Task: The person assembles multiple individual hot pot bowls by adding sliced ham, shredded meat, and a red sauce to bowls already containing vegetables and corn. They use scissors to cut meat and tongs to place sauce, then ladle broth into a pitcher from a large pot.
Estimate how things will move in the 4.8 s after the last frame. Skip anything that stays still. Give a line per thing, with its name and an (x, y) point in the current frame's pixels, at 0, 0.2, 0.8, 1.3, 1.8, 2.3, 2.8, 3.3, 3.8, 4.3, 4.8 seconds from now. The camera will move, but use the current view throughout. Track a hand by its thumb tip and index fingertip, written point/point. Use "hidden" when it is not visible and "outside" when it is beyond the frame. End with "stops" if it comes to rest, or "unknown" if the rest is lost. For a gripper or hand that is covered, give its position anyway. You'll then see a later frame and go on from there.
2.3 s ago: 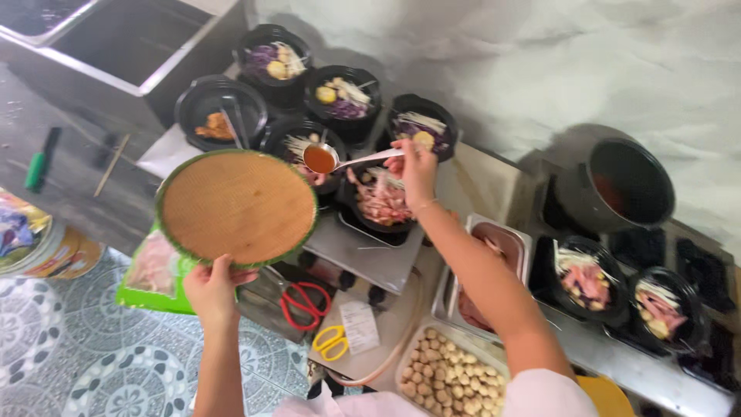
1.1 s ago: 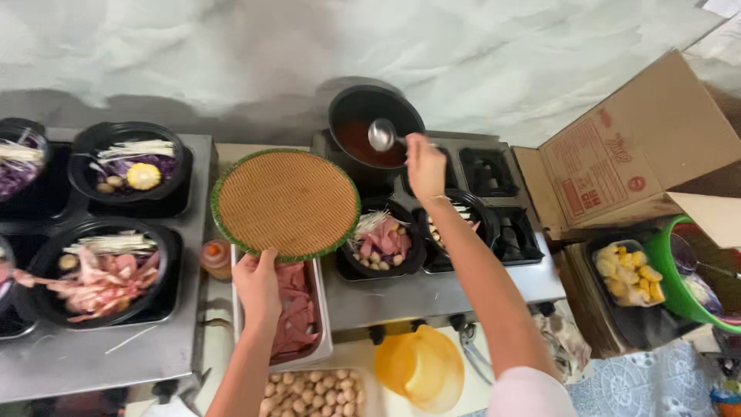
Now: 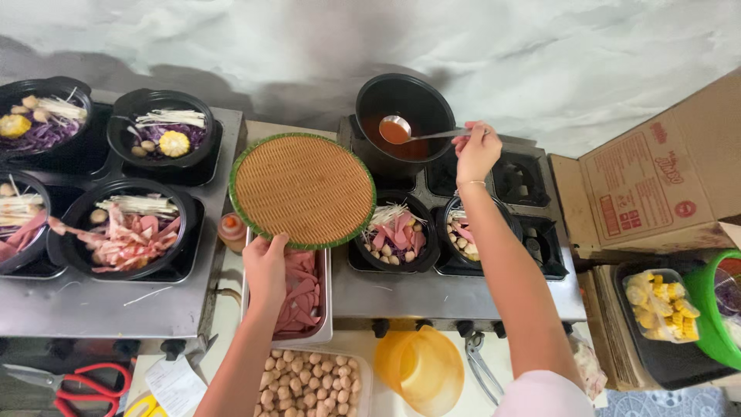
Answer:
round woven tray with green rim: (302, 190) (297, 181) (12, 269) outside (96, 245) (393, 135) (416, 137) (414, 122) (407, 145) stops
steel ladle: (426, 136) (403, 131) (1, 191) outside outside (445, 167) (445, 154) (439, 146) (434, 149) (370, 205) (370, 205)
rectangular steel pan lid: hidden hidden hidden hidden (297, 288) (297, 288) (297, 288) (297, 288) (297, 288) (304, 276) (312, 263)
left hand: (282, 234)/(290, 231) (280, 222)/(286, 221) (30, 326)/(47, 316) outside (79, 300)/(97, 290) (366, 153)/(377, 155) (376, 133)/(376, 145) (380, 136)/(378, 136) (312, 233)/(310, 225) (237, 348)/(238, 339) (192, 372)/(199, 357)
right hand: (480, 120)/(466, 125) (473, 105)/(456, 111) (195, 123)/(184, 136) (45, 251)/(21, 244) (292, 193)/(278, 191) (488, 179)/(479, 172) (443, 190)/(444, 178) (438, 186)/(437, 176) (436, 202)/(447, 186) (299, 280)/(304, 267) (307, 265)/(319, 259)

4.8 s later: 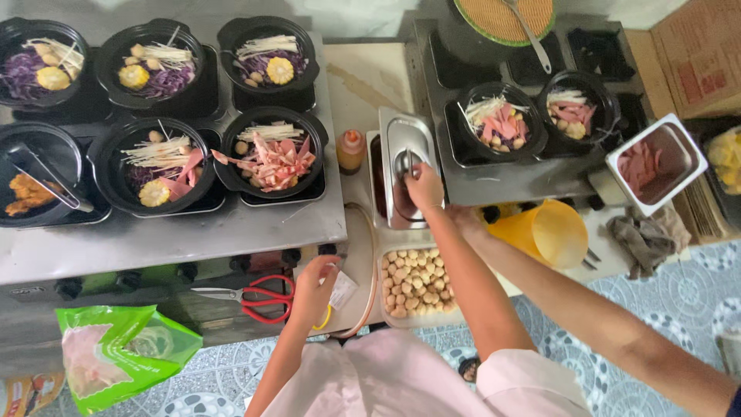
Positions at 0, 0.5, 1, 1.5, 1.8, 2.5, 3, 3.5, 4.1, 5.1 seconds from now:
rectangular steel pan lid: (409, 168) (443, 159) (356, 251) (333, 262) (338, 252) (349, 246) (344, 235) stops
steel tongs: hidden hidden hidden hidden (596, 408) (596, 408) (481, 234) (414, 248) (413, 194) (415, 200)
left hand: (335, 271)/(336, 259) (365, 244)/(371, 240) (313, 268)/(323, 258) (299, 272)/(307, 269) (318, 263)/(319, 264) (328, 257)/(322, 247) (368, 265)/(368, 253) (390, 236)/(401, 237) (377, 247)/(372, 229) (353, 247)/(354, 234)
right hand: (403, 171)/(412, 164) (451, 171)/(439, 165) (469, 224)/(467, 219) (437, 214)/(440, 215) (427, 278)/(422, 271) (521, 302)/(568, 284) (481, 262)/(496, 272) (433, 269)/(424, 259) (432, 214)/(421, 197) (426, 216)/(424, 211)

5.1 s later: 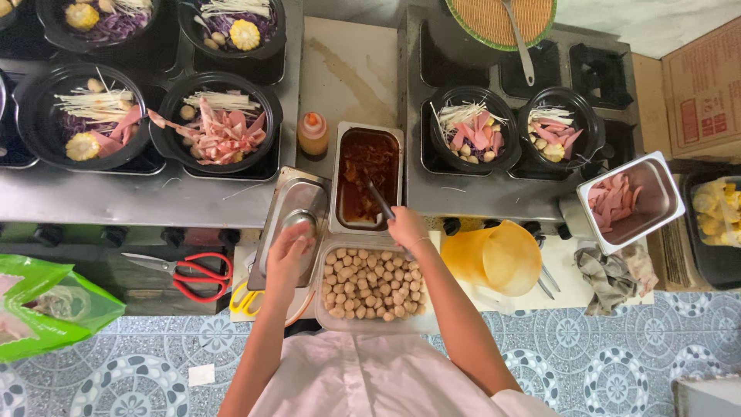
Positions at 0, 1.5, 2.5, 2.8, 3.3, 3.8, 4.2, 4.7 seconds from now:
steel tongs: (381, 200) (284, 162) (396, 215) (380, 191) (139, 119) (311, 131) (391, 198) (396, 193)
left hand: (303, 239)/(307, 226) (255, 249)/(261, 235) (299, 247)/(303, 234) (299, 244)/(304, 232) (225, 251)/(227, 235) (256, 244)/(263, 232) (310, 253)/(317, 242) (314, 250)/(322, 239)
right hand: (390, 219)/(390, 213) (312, 194)/(315, 169) (402, 226)/(396, 223) (396, 213)/(387, 202) (189, 147)/(193, 137) (334, 186)/(344, 164) (395, 217)/(401, 203) (412, 219)/(411, 207)

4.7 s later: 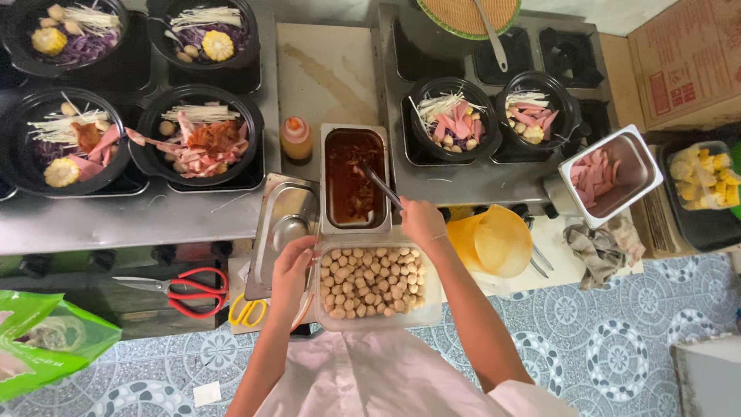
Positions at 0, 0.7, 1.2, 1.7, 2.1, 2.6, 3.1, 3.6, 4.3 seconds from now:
steel tongs: (383, 188) (374, 186) (398, 201) (468, 169) (464, 146) (373, 186) (378, 178) (375, 170) (384, 190)
left hand: (308, 252)/(315, 241) (304, 253)/(310, 241) (305, 251)/(312, 241) (322, 250)/(330, 240) (315, 252)/(324, 240) (311, 252)/(319, 241) (304, 251)/(311, 241) stops
right hand: (402, 212)/(400, 201) (383, 212)/(385, 209) (405, 215)/(398, 204) (474, 185)/(470, 180) (475, 178)/(474, 169) (391, 197)/(390, 186) (401, 197)/(395, 187) (391, 184)/(386, 165) (409, 198)/(404, 193)

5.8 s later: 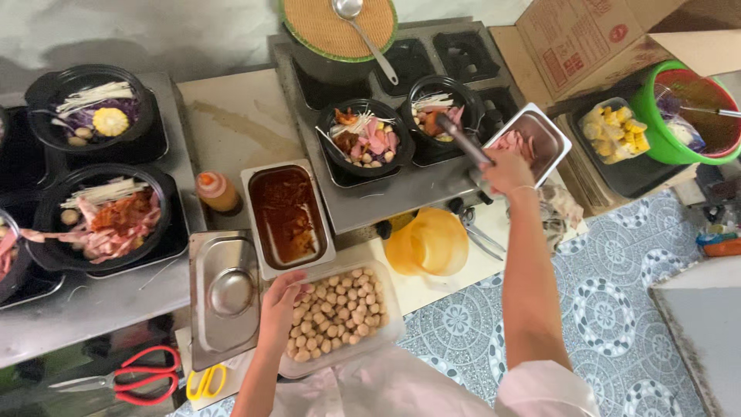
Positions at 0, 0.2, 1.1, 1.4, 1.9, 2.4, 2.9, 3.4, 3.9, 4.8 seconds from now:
rectangular steel pan lid: (227, 293) (227, 293) (215, 258) (275, 211) (285, 214) (275, 209) (275, 209) (275, 209) (275, 209) hidden
steel tongs: (465, 142) (469, 130) (353, 233) (364, 241) (370, 253) (292, 205) (285, 226) (276, 230) (276, 230) hidden
orange plastic pitcher: (426, 242) (426, 242) (426, 242) (426, 242) (426, 242) (426, 242) (426, 242) (426, 242) (446, 252) outside
left hand: (295, 286)/(303, 275) (288, 284)/(295, 272) (207, 294)/(201, 294) (293, 232)/(284, 221) (323, 224)/(312, 213) (251, 284)/(248, 276) (283, 322)/(274, 307) (289, 321)/(279, 312) (257, 347)/(247, 336) outside
right hand: (486, 166)/(484, 154) (480, 157)/(484, 143) (377, 264)/(376, 249) (383, 278)/(381, 255) (386, 285)/(384, 261) (316, 246)/(316, 217) (339, 253)/(345, 252) (445, 303)/(457, 292) (459, 225)/(467, 230) outside

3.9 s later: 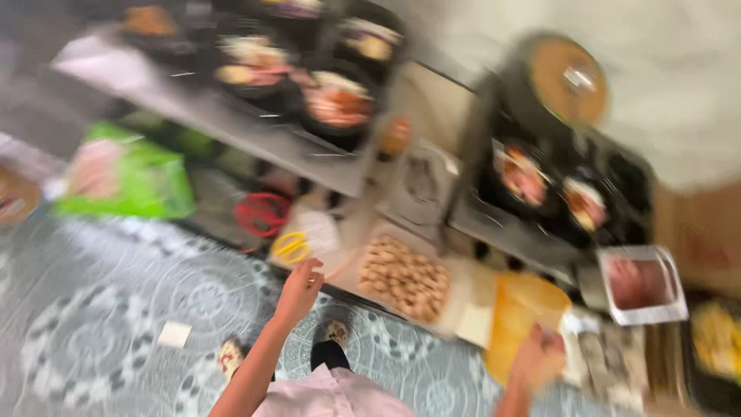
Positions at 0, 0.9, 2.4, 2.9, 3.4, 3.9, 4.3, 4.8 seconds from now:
orange plastic pitcher: (524, 328) outside outside outside outside outside outside outside
left hand: (321, 278)/(319, 265) outside outside outside outside outside outside outside
right hand: (538, 321)/(540, 332) outside outside outside outside outside outside outside

